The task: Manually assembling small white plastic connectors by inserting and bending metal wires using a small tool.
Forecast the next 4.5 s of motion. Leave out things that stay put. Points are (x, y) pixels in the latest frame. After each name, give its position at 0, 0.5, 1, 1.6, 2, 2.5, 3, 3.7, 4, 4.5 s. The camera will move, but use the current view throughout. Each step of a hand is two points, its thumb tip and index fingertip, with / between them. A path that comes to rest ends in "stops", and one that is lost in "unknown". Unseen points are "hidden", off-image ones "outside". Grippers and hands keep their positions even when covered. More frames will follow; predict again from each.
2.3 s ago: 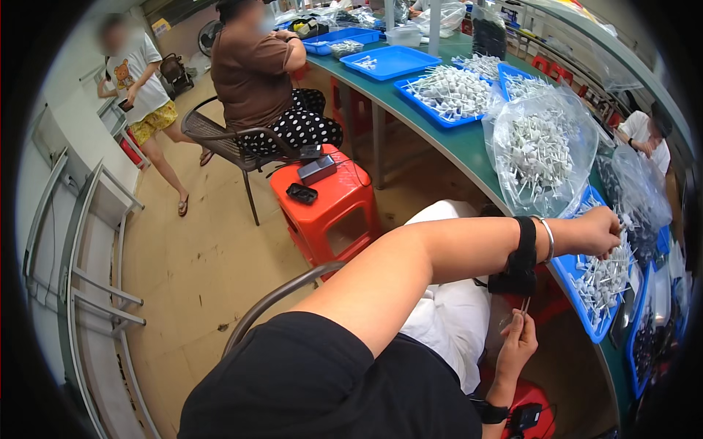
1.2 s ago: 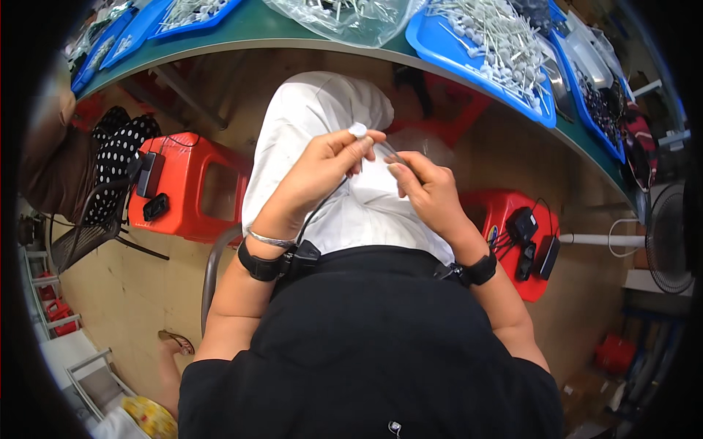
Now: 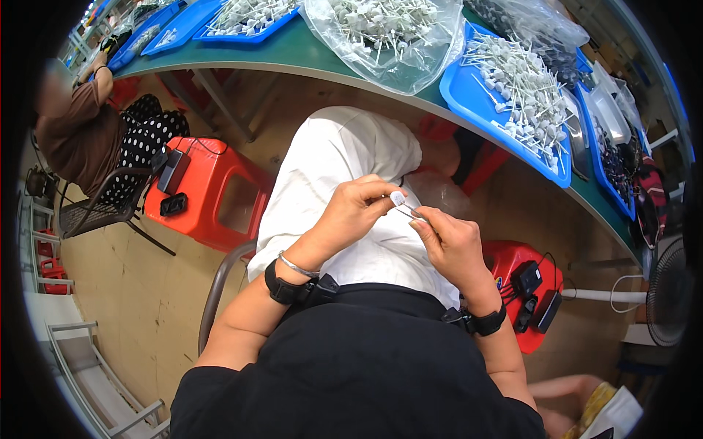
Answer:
left hand: (397, 200)/(403, 195) (395, 202)/(398, 197) (396, 199)/(397, 195) (401, 200)/(406, 197) (400, 204)/(407, 200) (401, 209)/(409, 207) (402, 213)/(408, 211) (397, 218)/(407, 215) (399, 210)/(407, 209) (397, 203)/(402, 200)
right hand: (416, 222)/(420, 214) (413, 225)/(419, 218) (411, 228)/(416, 231) (414, 227)/(415, 229) (413, 228)/(410, 239) (412, 227)/(403, 248) (411, 228)/(405, 248) (411, 228)/(409, 234) (408, 223)/(413, 221) (408, 219)/(415, 217)

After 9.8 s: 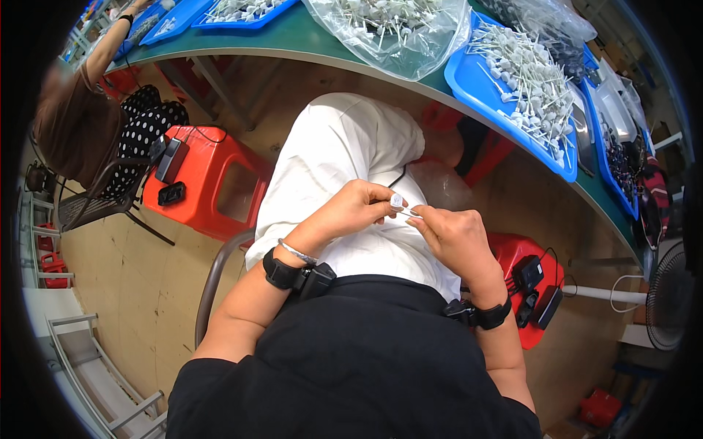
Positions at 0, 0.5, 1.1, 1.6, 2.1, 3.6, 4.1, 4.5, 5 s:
metal tweezers: (412, 213) (407, 215) (399, 225) (410, 209) (409, 209) (412, 207) (412, 209) (412, 211) (413, 205)
right hand: (411, 223)/(424, 221) (412, 226)/(414, 230) (409, 237)/(414, 238) (415, 221)/(419, 222) (413, 220)/(417, 222) (412, 215)/(423, 212) (414, 218)/(423, 220) (415, 219)/(416, 223) (418, 215)/(420, 217)

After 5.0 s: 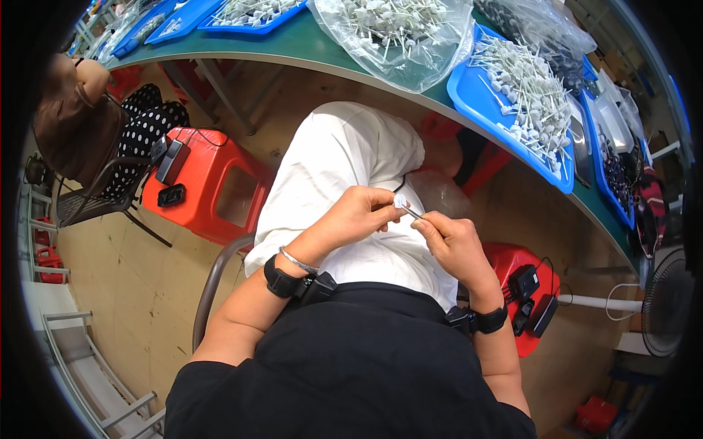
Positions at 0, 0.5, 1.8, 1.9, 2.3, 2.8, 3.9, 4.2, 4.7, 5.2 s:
left hand: (403, 209)/(398, 219) (399, 207)/(404, 206) (407, 209)/(413, 208) (406, 208)/(412, 206) (404, 205)/(406, 210) (402, 210)/(407, 209) (401, 203)/(403, 202) stops
right hand: (417, 225)/(420, 227) (416, 224)/(420, 227) (416, 217)/(424, 207) (415, 217)/(423, 208) (412, 222)/(421, 214) (413, 223)/(425, 213) (417, 220)/(427, 223) stops

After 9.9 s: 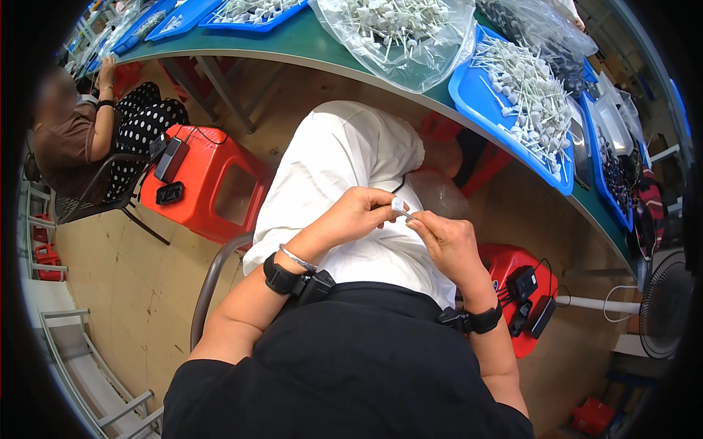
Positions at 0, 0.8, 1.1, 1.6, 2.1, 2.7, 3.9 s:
left hand: (398, 210)/(405, 210) (397, 209)/(396, 219) (397, 211)/(404, 210) (400, 211)/(406, 213) (399, 208)/(404, 208) (397, 207)/(400, 208) (397, 222)/(398, 227)
right hand: (411, 224)/(412, 221) (409, 224)/(409, 222) (408, 223)/(406, 223) (412, 224)/(406, 235) (415, 226)/(419, 224) (411, 224)/(414, 221) (413, 226)/(423, 216)

